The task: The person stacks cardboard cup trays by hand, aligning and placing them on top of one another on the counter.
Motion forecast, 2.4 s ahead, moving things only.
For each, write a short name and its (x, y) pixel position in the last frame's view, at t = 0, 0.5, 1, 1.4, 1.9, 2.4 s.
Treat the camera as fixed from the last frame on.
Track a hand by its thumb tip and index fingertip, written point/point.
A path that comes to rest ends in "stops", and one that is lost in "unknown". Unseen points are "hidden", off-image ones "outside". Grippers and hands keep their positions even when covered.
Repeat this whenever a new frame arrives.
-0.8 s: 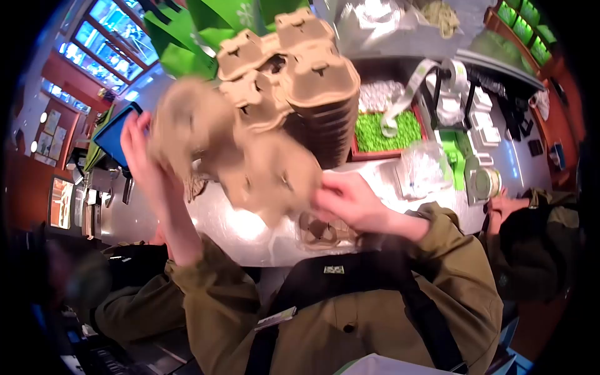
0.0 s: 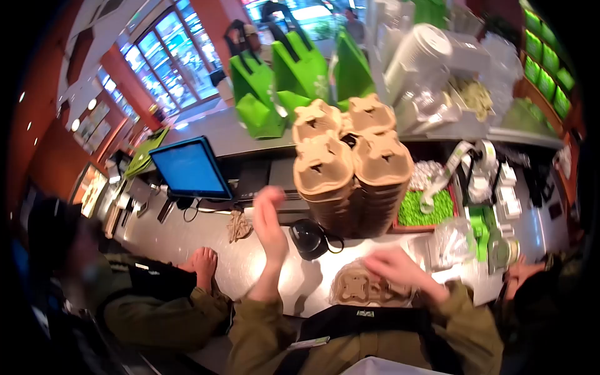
brown cardboard two-cup tray: (372, 288) (372, 287) (371, 286) (362, 280) (348, 144) (344, 166)
left hand: (266, 201)/(278, 194) (336, 287)/(332, 289) (334, 287)/(330, 288) (310, 278)/(313, 273) (281, 158)/(285, 156) (282, 203)/(280, 196)
right hand: (368, 264)/(373, 271) (412, 282)/(414, 285) (412, 284)/(413, 284) (420, 277)/(419, 262) (411, 131)/(405, 126) (440, 168)/(433, 162)

